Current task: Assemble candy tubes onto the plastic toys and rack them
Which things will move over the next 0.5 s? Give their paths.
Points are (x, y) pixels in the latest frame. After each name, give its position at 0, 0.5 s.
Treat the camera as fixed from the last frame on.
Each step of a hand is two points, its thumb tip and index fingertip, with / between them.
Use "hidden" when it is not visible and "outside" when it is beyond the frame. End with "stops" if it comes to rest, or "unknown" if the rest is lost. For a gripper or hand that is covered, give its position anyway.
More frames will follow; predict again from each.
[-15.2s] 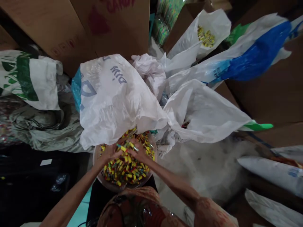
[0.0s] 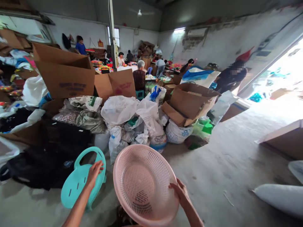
pink perforated plastic basket: (146, 184) (131, 131)
left hand: (103, 161)/(102, 161) (112, 113)/(109, 108)
right hand: (171, 183)/(169, 178) (147, 123)/(146, 123)

